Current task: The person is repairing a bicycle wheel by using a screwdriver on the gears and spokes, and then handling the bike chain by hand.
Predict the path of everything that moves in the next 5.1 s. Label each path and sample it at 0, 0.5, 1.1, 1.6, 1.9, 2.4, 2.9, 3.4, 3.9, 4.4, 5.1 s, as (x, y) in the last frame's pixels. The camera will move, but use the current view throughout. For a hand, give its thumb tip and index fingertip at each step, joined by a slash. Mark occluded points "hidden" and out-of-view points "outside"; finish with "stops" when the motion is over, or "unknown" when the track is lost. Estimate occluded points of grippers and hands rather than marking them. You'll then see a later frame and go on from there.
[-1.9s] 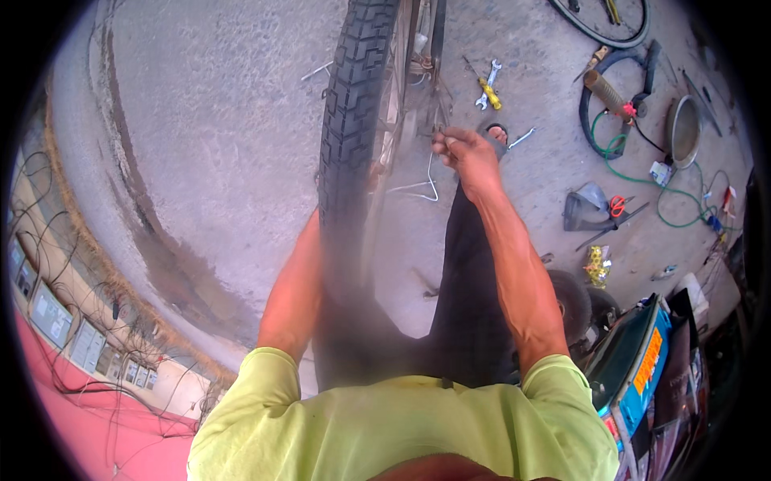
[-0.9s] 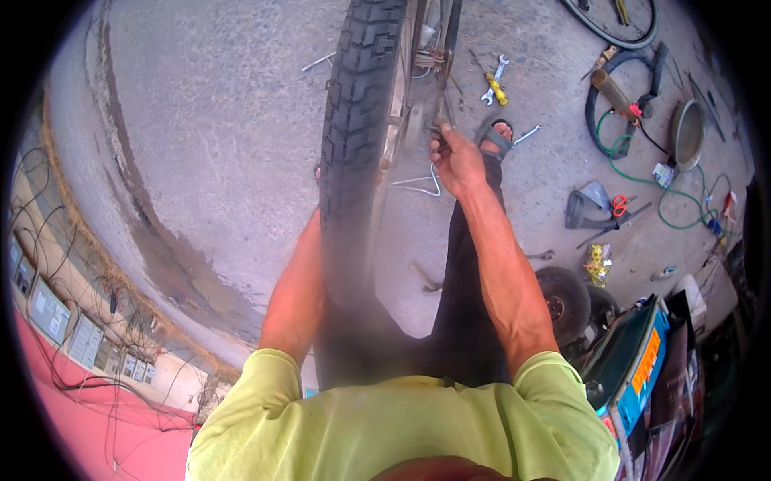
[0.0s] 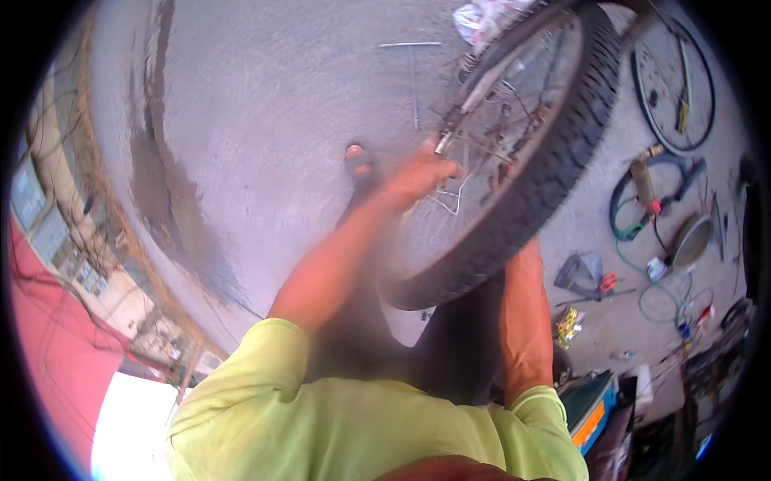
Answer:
bicycle rear wheel with black treaded tire: (506, 150) (499, 151) (511, 160) (514, 164) (513, 164) (507, 162) (448, 159) (448, 159) (448, 159) (520, 166) (506, 166)
small metal axle spacer ring: hidden hidden hidden hidden hidden hidden (494, 93) (482, 83) (469, 75) hidden hidden
left hand: (456, 170)/(441, 134) (465, 164)/(449, 131) (467, 162)/(451, 129) (469, 172)/(451, 138) (465, 171)/(449, 134) (470, 170)/(447, 133) (455, 138)/(446, 116) (470, 52)/(485, 56) (433, 59)/(461, 62) (480, 179)/(448, 137) (458, 167)/(452, 142)
right hand: (513, 168)/(507, 159) (518, 166)/(519, 157) (514, 163)/(515, 158) (513, 167)/(513, 161) (527, 173)/(523, 170) (670, 142)/(674, 74) (504, 121)/(496, 58) (486, 89)/(483, 52) (490, 86)/(486, 46) (637, 70)/(644, 41) (532, 179)/(523, 175)

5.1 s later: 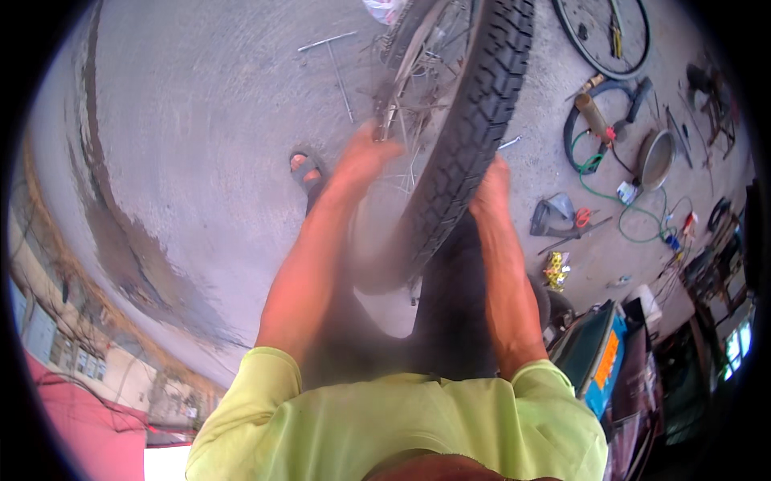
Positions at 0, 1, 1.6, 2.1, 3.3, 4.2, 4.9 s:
bicycle rear wheel with black treaded tire: (448, 132) (399, 132) (398, 128) (406, 151) (475, 125) (476, 120) (472, 119)
bicycle chain: (400, 23) (400, 23) (400, 23) (400, 23) (400, 23) (400, 23) outside
left hand: (400, 146)/(388, 124) (400, 137)/(397, 131) (412, 146)/(398, 133) (388, 135)/(382, 127) (414, 135)/(403, 125) (413, 114)/(408, 115) (394, 36)/(399, 25)
right hand: (477, 137)/(467, 135) (449, 126)/(442, 123) (434, 124)/(434, 118) (441, 121)/(437, 114) (451, 119)/(454, 121) (436, 137)/(431, 150) (418, 133)/(418, 145)

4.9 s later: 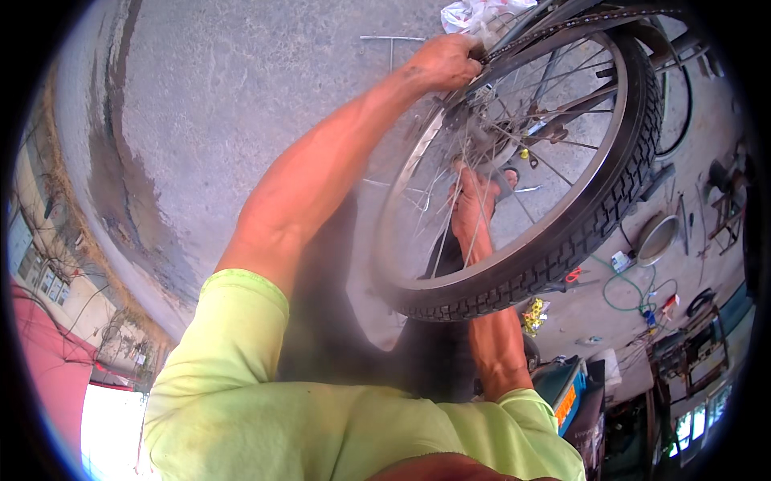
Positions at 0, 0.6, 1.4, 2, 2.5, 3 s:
bicycle chain: (566, 24) (543, 59) (520, 46) (536, 80) (544, 65) (549, 83)
left hand: (477, 65)/(482, 55) (421, 138)/(428, 117) (405, 101)/(410, 82) (422, 145)/(427, 130) (433, 144)/(436, 133) (436, 147)/(435, 137)
right hand: (463, 163)/(458, 174) (464, 164)/(459, 170) (464, 164)/(464, 174) (466, 164)/(465, 172) (476, 166)/(474, 174) (471, 165)/(463, 170)

